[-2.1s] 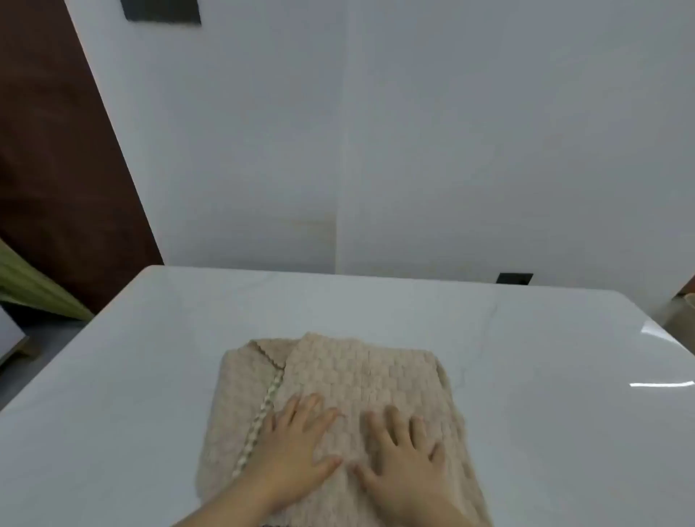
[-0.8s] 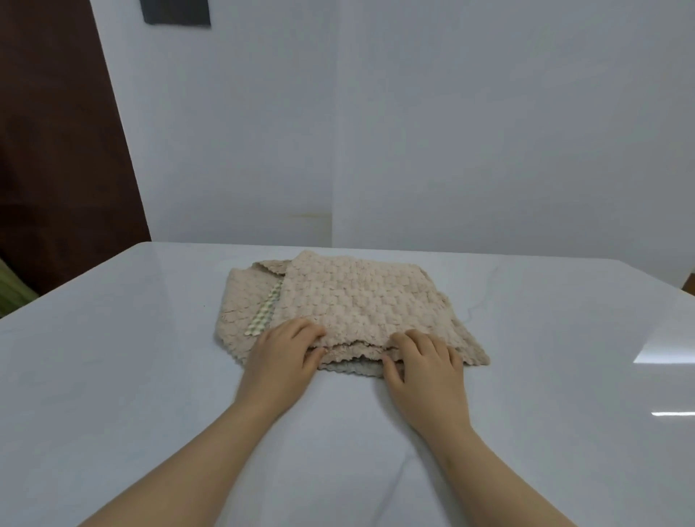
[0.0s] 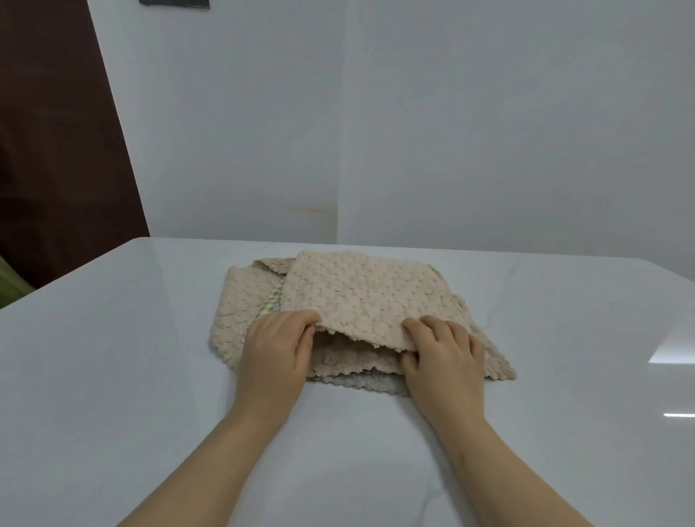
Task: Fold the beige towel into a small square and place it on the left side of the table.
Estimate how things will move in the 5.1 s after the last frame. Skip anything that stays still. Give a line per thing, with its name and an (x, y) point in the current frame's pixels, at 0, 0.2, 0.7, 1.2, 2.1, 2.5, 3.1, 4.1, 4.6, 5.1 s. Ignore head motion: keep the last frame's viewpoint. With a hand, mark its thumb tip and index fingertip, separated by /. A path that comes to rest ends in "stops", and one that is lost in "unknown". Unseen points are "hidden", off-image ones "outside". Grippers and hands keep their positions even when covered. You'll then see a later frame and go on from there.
beige textured towel: (367, 299) (365, 306) (367, 330) (350, 463) outside (329, 508) (324, 464) (339, 492) (346, 464) (345, 471)
left hand: (309, 323)/(316, 323) (303, 351)/(312, 319) (270, 395)/(293, 375) outside/(246, 516) outside (290, 442)/(284, 462) (290, 427)/(276, 412) (241, 410)/(242, 403) (237, 388)/(245, 381) (244, 398)/(243, 389)
right hand: (416, 349)/(408, 332) (425, 354)/(413, 337) (457, 384)/(444, 379) outside outside (413, 413)/(436, 433) (411, 378)/(423, 399) (450, 411)/(446, 422) (441, 407)/(436, 407) (441, 391)/(441, 393)

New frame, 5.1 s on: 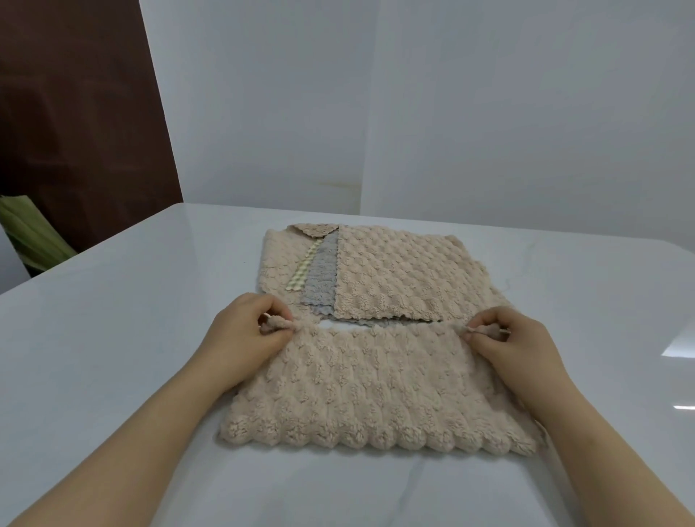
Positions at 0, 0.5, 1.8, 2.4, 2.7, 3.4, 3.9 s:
beige textured towel: (380, 387) (380, 384) (396, 359) (414, 361) (426, 353) (418, 364) (408, 364)
left hand: (295, 327)/(295, 319) (296, 324)/(290, 320) (324, 301)/(346, 260) (407, 367)/(399, 327) (434, 365)/(411, 330) (403, 363)/(389, 320) (373, 359)/(367, 320)
right hand: (463, 330)/(465, 329) (460, 334)/(457, 326) (470, 338)/(481, 299) (490, 334)/(501, 355) (515, 313)/(507, 324) (480, 330)/(479, 324) (471, 292)/(452, 296)

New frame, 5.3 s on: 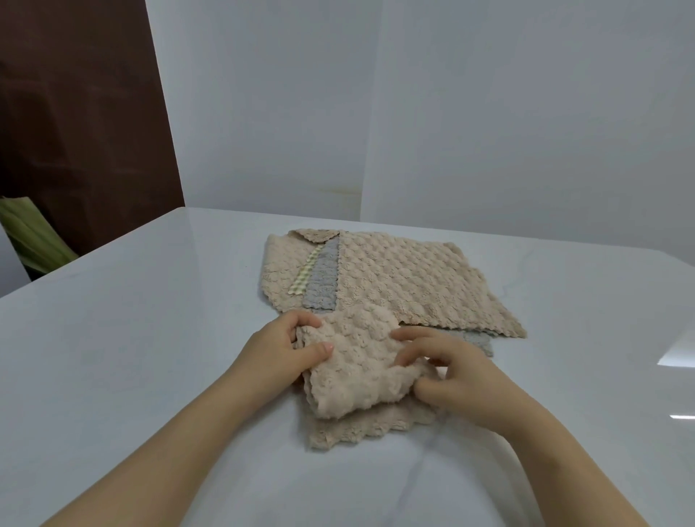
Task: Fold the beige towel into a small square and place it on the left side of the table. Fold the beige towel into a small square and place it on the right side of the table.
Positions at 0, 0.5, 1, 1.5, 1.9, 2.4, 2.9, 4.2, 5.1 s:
beige textured towel: (364, 372) (364, 375) (362, 382) (367, 355) (363, 350) (353, 343) (310, 307) (103, 260) (95, 261)
left hand: (339, 345)/(329, 325) (353, 344)/(336, 307) (351, 380)/(346, 327) (344, 346)/(311, 278) (339, 336)/(340, 315) (331, 351)/(328, 303) (286, 314)/(287, 280) (67, 260)/(91, 241) (266, 235)/(280, 228)
right hand: (409, 384)/(391, 370) (394, 325)/(395, 317) (376, 358)/(393, 356) (389, 336)/(396, 318) (392, 335)/(381, 307) (379, 341)/(375, 316) (339, 294)/(329, 274) (104, 254)/(122, 236) (327, 251)/(326, 247)

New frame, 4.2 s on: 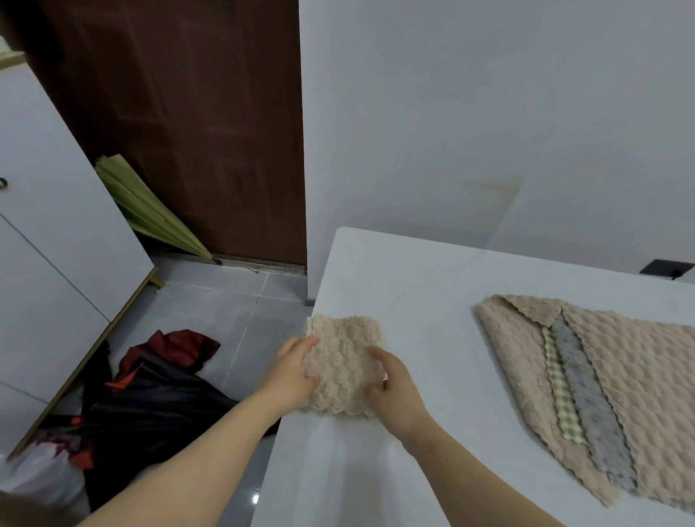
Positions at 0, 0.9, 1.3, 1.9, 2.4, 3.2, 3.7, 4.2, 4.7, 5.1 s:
beige textured towel: (646, 402) (646, 402) (646, 402) (664, 401) (665, 396) (665, 464) (632, 469) (613, 494) (616, 499) (597, 479)
left hand: (318, 374)/(319, 334) (564, 390)/(564, 366) outside (693, 495)/(671, 478) outside/(692, 477) outside outside/(656, 523) (632, 517)/(616, 470) (628, 511)/(665, 506) (591, 487)/(611, 459)
right hand: (370, 386)/(365, 345) (637, 416)/(622, 398) outside outside outside outside outside outside outside outside

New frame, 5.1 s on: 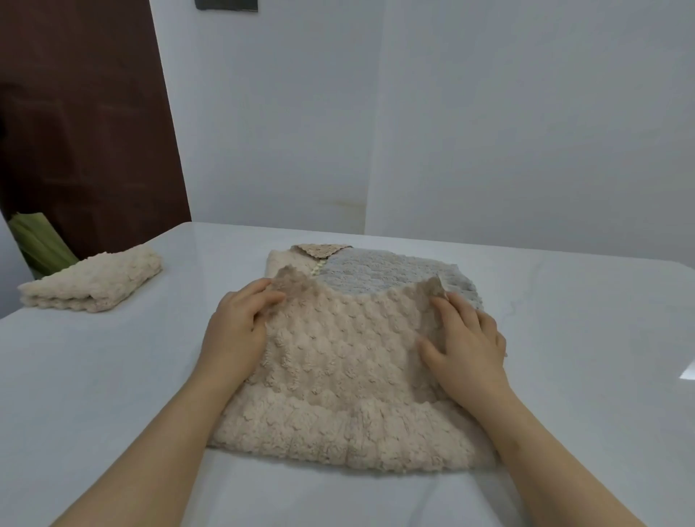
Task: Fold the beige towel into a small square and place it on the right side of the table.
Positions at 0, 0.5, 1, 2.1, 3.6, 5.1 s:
beige textured towel: (356, 378) (344, 359) (342, 364) (349, 367) (355, 386) (352, 368)
left hand: (254, 306)/(281, 287) (285, 316)/(290, 307) (295, 402)/(284, 392) (275, 355)/(279, 359) (266, 333)/(261, 327) (262, 300)/(250, 301)
right hand: (422, 330)/(433, 287) (411, 316)/(403, 322) (394, 408)/(406, 391) (419, 395)/(448, 390) (435, 350)/(437, 329) (453, 321)/(458, 321)

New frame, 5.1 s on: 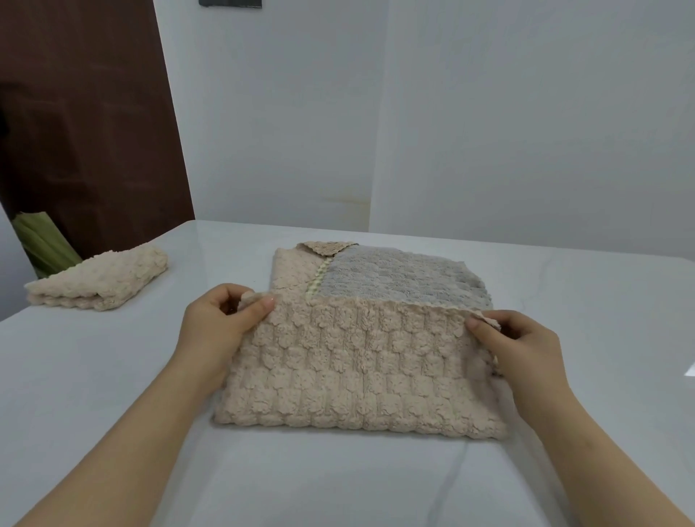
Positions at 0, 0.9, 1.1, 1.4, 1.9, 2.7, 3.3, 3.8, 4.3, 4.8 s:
beige textured towel: (364, 366) (378, 389) (377, 358) (382, 364) (395, 358) (393, 364) (368, 361) (328, 364) (331, 368) (332, 369)
left hand: (273, 297)/(261, 299) (288, 345)/(295, 342) (282, 320)/(293, 310) (311, 338)/(303, 311) (384, 375)/(385, 343) (373, 379)/(371, 336) (310, 306)/(319, 304) (318, 319)/(330, 303) (312, 363)/(316, 330) (322, 370)/(317, 329)
right hand: (466, 318)/(472, 319) (457, 348)/(469, 328) (467, 323)/(480, 291) (455, 352)/(472, 312) (485, 329)/(499, 316) (465, 334)/(453, 326) (399, 290)/(390, 284) (305, 361)/(298, 338) (361, 353)/(352, 347) (345, 355)/(344, 322)

